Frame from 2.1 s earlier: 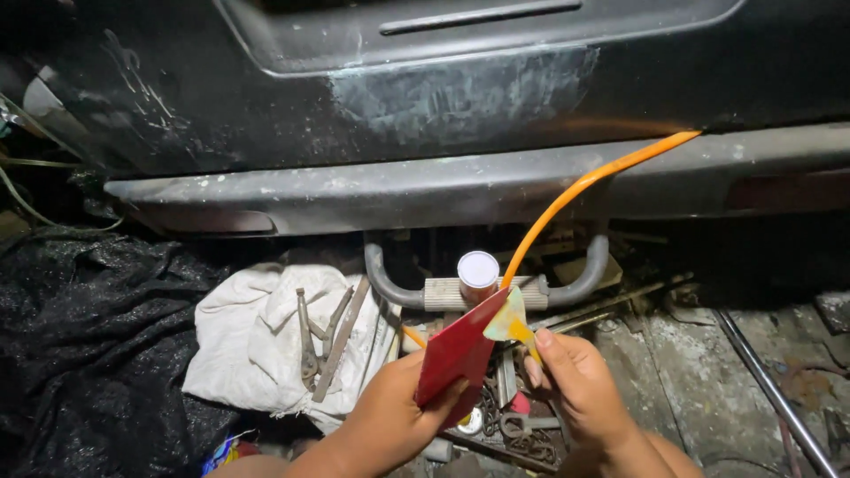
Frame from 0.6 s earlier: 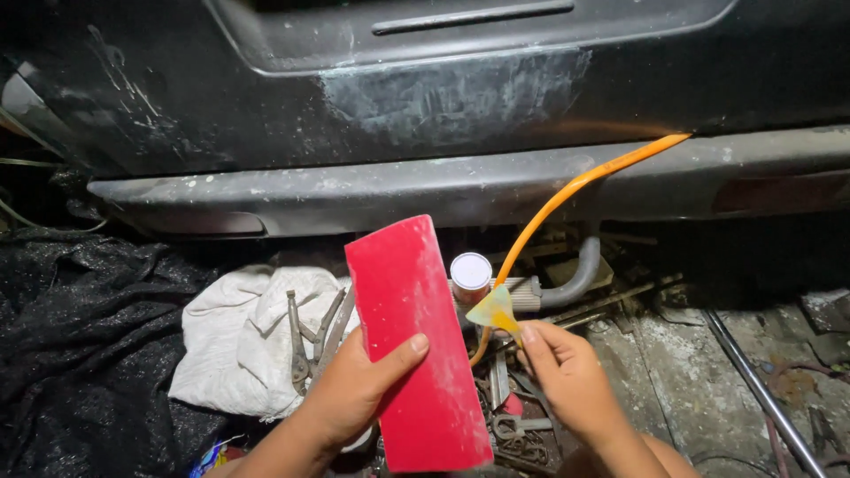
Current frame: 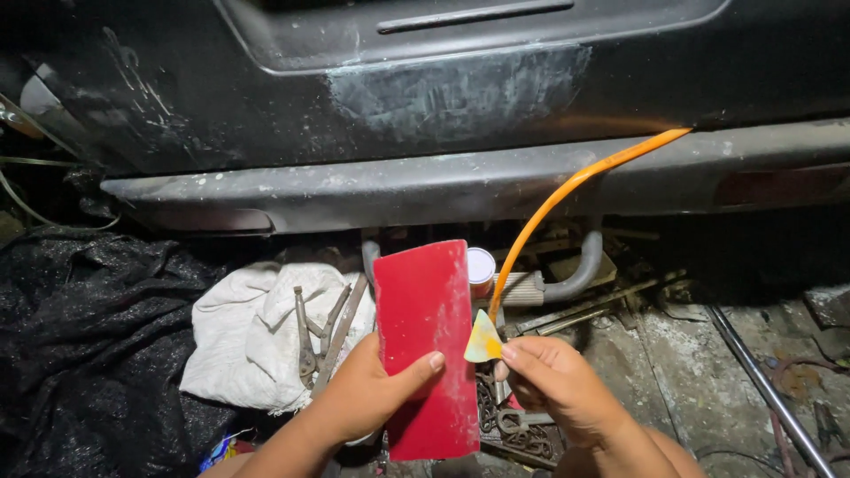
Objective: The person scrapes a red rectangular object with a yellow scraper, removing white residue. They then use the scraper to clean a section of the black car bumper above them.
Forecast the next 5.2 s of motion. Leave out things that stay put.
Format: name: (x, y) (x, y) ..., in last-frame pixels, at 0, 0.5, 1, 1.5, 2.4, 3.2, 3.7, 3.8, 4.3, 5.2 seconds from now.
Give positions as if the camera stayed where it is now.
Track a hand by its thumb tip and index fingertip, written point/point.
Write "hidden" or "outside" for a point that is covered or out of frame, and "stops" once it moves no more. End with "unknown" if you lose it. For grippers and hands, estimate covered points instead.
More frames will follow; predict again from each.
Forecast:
red rectangular plate: (428, 351) (449, 389) (445, 397) (443, 397) (445, 375) (455, 382) (456, 383) (456, 384) (453, 389) (438, 352)
yellow plastic scraper: (497, 348) (534, 319) (545, 313) (506, 379) (497, 382) (510, 383) (514, 378) (515, 377) (511, 386) (501, 333)
left hand: (438, 358)/(438, 347) (456, 396)/(452, 394) (461, 397)/(467, 391) (457, 384)/(464, 364) (462, 378)/(463, 363) (475, 382)/(475, 371) (474, 382)/(478, 372) (474, 383)/(478, 373) (475, 380)/(479, 373) (454, 338)/(452, 329)
right hand: (504, 350)/(500, 379) (544, 323)/(534, 354) (551, 328)/(525, 337) (510, 385)/(524, 416) (499, 387)/(505, 398) (512, 384)/(512, 394) (517, 382)/(516, 390) (517, 382)/(516, 390) (513, 390)/(513, 396) (497, 366)/(488, 345)

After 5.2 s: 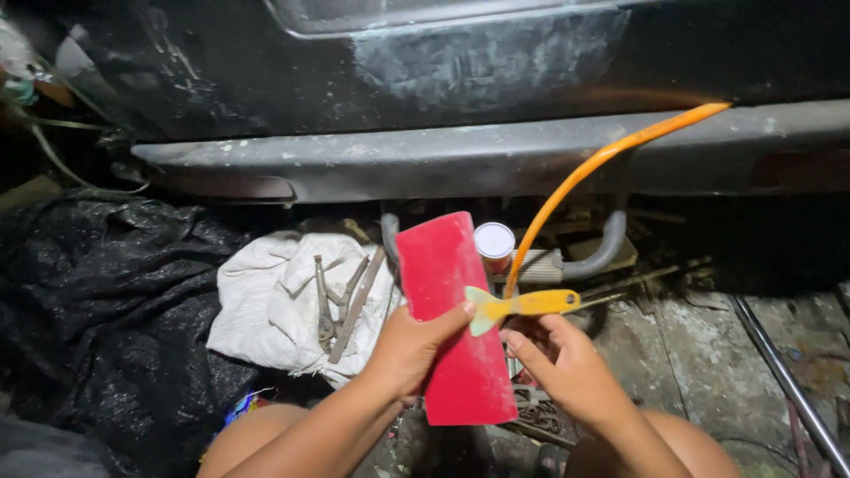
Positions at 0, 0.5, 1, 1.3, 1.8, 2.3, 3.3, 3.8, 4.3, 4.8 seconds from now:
red rectangular plate: (454, 320) (469, 320) (468, 323) (468, 324) (471, 327) (435, 310) (428, 292) (452, 305) (476, 340) (474, 325)
yellow plastic scraper: (518, 305) (530, 304) (527, 308) (529, 307) (532, 306) (480, 260) (514, 278) (543, 293) (566, 300) (551, 295)
left hand: (471, 307)/(469, 300) (486, 310)/(484, 306) (482, 310)/(484, 301) (485, 311)/(483, 305) (488, 311)/(484, 301) (425, 277)/(444, 281) (430, 277)/(440, 289) (451, 278)/(461, 302) (477, 292)/(488, 326) (473, 286)/(485, 309)
right hand: (511, 338)/(504, 318) (503, 317)/(492, 320) (502, 319)/(489, 326) (501, 321)/(485, 324) (504, 323)/(490, 324) (523, 297)/(498, 290) (526, 270)/(502, 275) (554, 282)/(533, 288) (577, 286)/(555, 294) (567, 292)/(543, 281)

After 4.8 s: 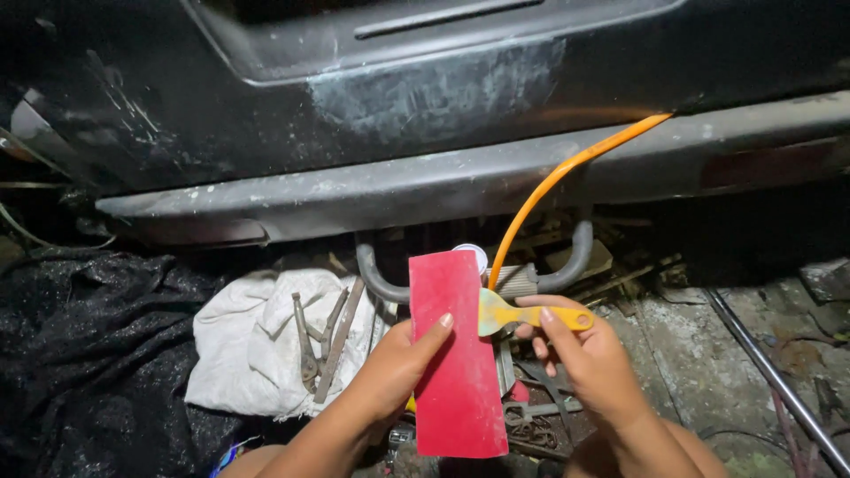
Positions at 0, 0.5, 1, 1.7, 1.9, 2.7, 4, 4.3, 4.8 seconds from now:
red rectangular plate: (454, 355) (451, 351) (396, 326) (373, 315) (380, 322) (397, 294) (419, 338) (420, 338) (411, 354)
yellow plastic scraper: (527, 315) (499, 336) (496, 328) (450, 319) (435, 308) (455, 284) (509, 234) (474, 292) (491, 349)
left hand: (449, 315)/(464, 336) (443, 333)/(454, 331) (385, 313)/(392, 308) (370, 293)/(384, 292) (380, 293)/(391, 293) (409, 289)/(408, 282) (421, 308)/(432, 294) (422, 315)/(428, 293) (425, 337)/(412, 315)
right hand: (542, 310)/(518, 301) (518, 361)/(500, 330) (515, 355)/(500, 329) (477, 329)/(466, 337) (461, 312)/(452, 312) (468, 282)/(464, 283) (522, 264)/(512, 270) (488, 318)/(477, 321) (499, 348)/(540, 363)

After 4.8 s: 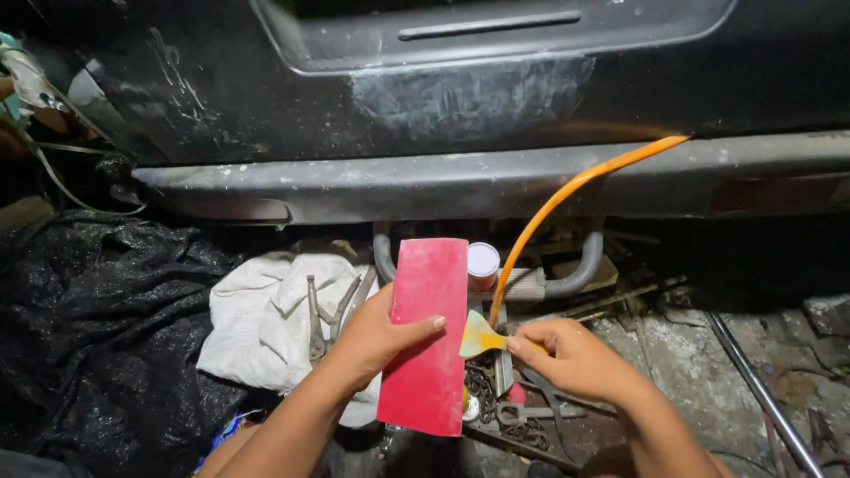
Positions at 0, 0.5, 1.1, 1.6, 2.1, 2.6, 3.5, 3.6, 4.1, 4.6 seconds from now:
red rectangular plate: (426, 336) (429, 354) (423, 343) (422, 338) (428, 330) (433, 341) (467, 328) (465, 335) (459, 315) (470, 320)
yellow plastic scraper: (499, 341) (488, 348) (458, 338) (450, 333) (440, 330) (440, 340) (474, 323) (473, 328) (471, 307) (499, 315)
left hand: (442, 320)/(430, 300) (447, 343)/(442, 312) (441, 336)/(431, 303) (426, 296)/(428, 287) (394, 270)/(441, 303) (380, 280)/(445, 289) (446, 319)/(467, 305) (446, 322)/(467, 306) (438, 314)/(452, 284) (463, 326)/(463, 283)
right hand: (508, 342)/(545, 359) (496, 351)/(507, 374) (468, 339)/(457, 344) (455, 330)/(444, 336) (446, 334)/(440, 347) (446, 339)/(439, 341) (480, 324)/(477, 327) (488, 319)/(475, 322) (510, 310)/(502, 318) (522, 301)/(523, 322)

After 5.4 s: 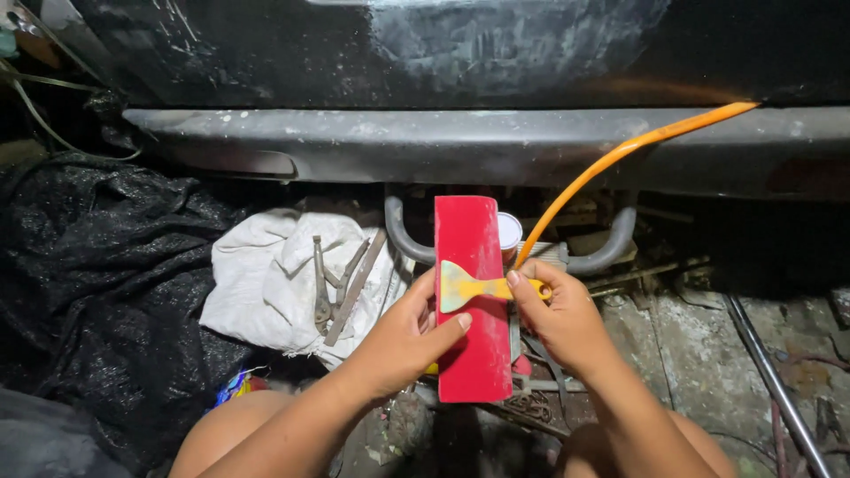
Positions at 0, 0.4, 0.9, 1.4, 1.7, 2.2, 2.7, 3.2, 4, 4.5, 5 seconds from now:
red rectangular plate: (471, 299) (454, 294) (394, 248) (399, 270) (499, 294) (495, 307) (471, 268) (472, 279) (458, 286) (467, 314) (420, 263)
yellow plastic scraper: (489, 287) (473, 281) (510, 265) (484, 295) (550, 264) (559, 244) (499, 274) (493, 276) (593, 203) (560, 230) (569, 234)
left hand: (469, 314)/(469, 264) (439, 292)/(448, 260) (371, 241)/(394, 246) (394, 268)/(430, 249) (421, 234)/(495, 232) (467, 305)/(496, 266) (446, 280)/(453, 236) (441, 300)/(459, 251) (463, 262)/(464, 254) (481, 289)/(473, 268) (420, 241)/(412, 226)
right hand: (510, 275)/(523, 301) (502, 266)/(497, 281) (541, 258)/(522, 271) (505, 290)/(484, 294) (576, 256)/(574, 280) (588, 241)/(574, 256) (531, 265)/(527, 284) (519, 266)/(515, 284) (601, 241)/(594, 233) (575, 265)/(567, 245) (589, 258)/(573, 240)

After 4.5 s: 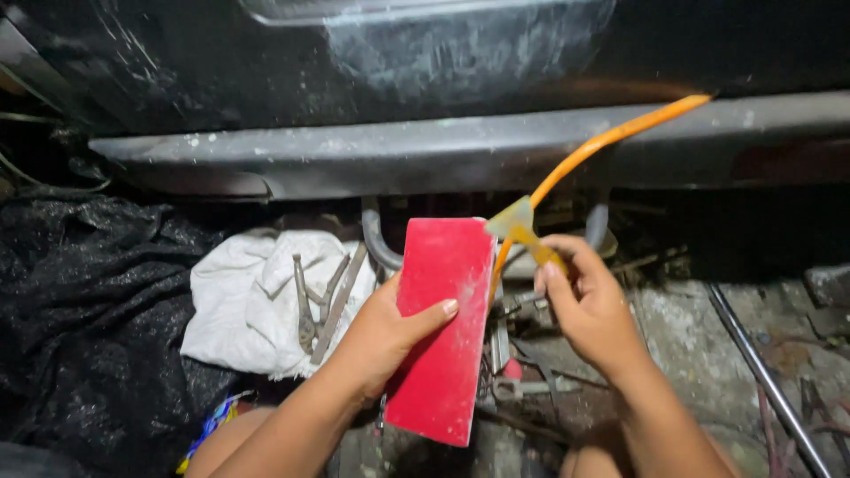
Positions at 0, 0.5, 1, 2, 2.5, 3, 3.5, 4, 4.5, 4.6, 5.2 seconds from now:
red rectangular plate: (441, 329) (397, 280) (373, 234) (376, 239) (377, 243) (380, 246) (384, 245) (393, 244) stops
yellow plastic scraper: (529, 239) (539, 242) (498, 225) (613, 39) (610, 40) (607, 40) (598, 42) (595, 44) (578, 43) (563, 46) (551, 48)
left hand: (452, 303)/(445, 282) (394, 257)/(386, 243) (376, 218)/(366, 202) (374, 229)/(373, 210) (376, 232)/(372, 213) (380, 232)/(377, 215) (385, 231)/(380, 213) (393, 227)/(388, 211) stops
right hand: (545, 272)/(536, 253) (559, 264)/(544, 247) (516, 235)/(503, 222) (617, 39)/(627, 45) (615, 43)/(622, 48) (609, 43)/(618, 48) (602, 46)/(607, 52) (597, 48)/(603, 55) (580, 51)/(585, 61) (569, 52)/(575, 67) (557, 55)/(566, 74)

